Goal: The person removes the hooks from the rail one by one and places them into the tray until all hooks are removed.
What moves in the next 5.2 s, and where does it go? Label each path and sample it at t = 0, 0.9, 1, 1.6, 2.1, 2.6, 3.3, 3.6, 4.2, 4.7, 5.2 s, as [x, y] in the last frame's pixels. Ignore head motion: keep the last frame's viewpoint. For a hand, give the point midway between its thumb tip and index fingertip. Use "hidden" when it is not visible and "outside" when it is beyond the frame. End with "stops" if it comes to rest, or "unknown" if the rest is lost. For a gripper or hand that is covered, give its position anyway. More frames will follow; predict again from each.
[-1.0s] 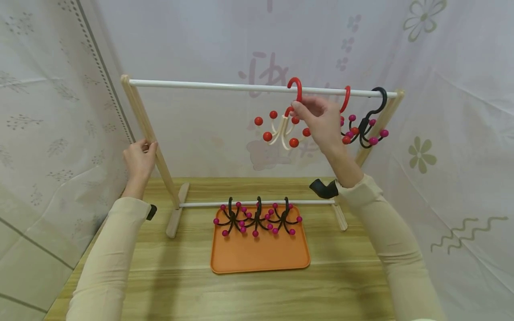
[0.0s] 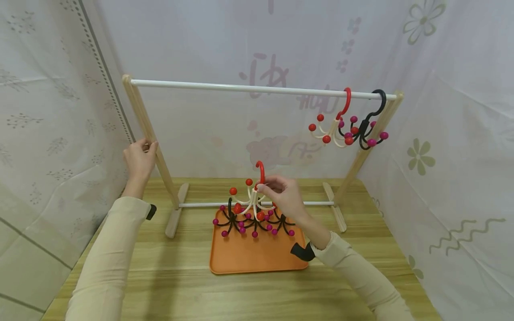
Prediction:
red and cream multi-prong hook: [255, 193] [235, 237] [235, 240] [229, 246] stops
right hand: [252, 187] [229, 238] [228, 240] [220, 249] [217, 251] [220, 243] [296, 155] [334, 123] [339, 108] [342, 103] [337, 99]

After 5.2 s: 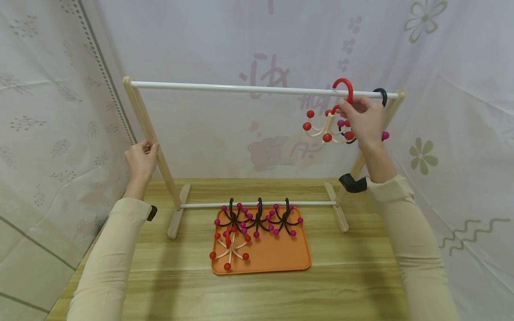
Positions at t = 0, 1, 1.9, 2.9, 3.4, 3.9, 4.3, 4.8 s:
red and cream multi-prong hook: [330, 119] [301, 170] [274, 212] [265, 239] [260, 243] stops
right hand: [337, 99] [304, 153] [275, 201] [261, 235] [253, 240] [250, 243] [254, 237] [299, 193]

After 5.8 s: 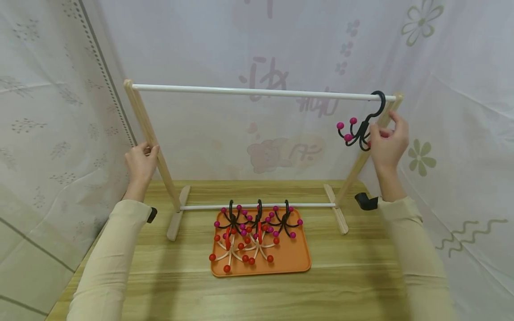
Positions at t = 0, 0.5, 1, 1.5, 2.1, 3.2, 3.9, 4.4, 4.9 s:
black multi-prong hook with magenta tips: [364, 127] [364, 127] [365, 127] [362, 120] [339, 141] [307, 205] [295, 232] [290, 242] [289, 245]
right hand: [377, 115] [365, 116] [368, 109] [369, 99] [345, 123] [305, 192] [293, 224] [287, 237] [282, 245]

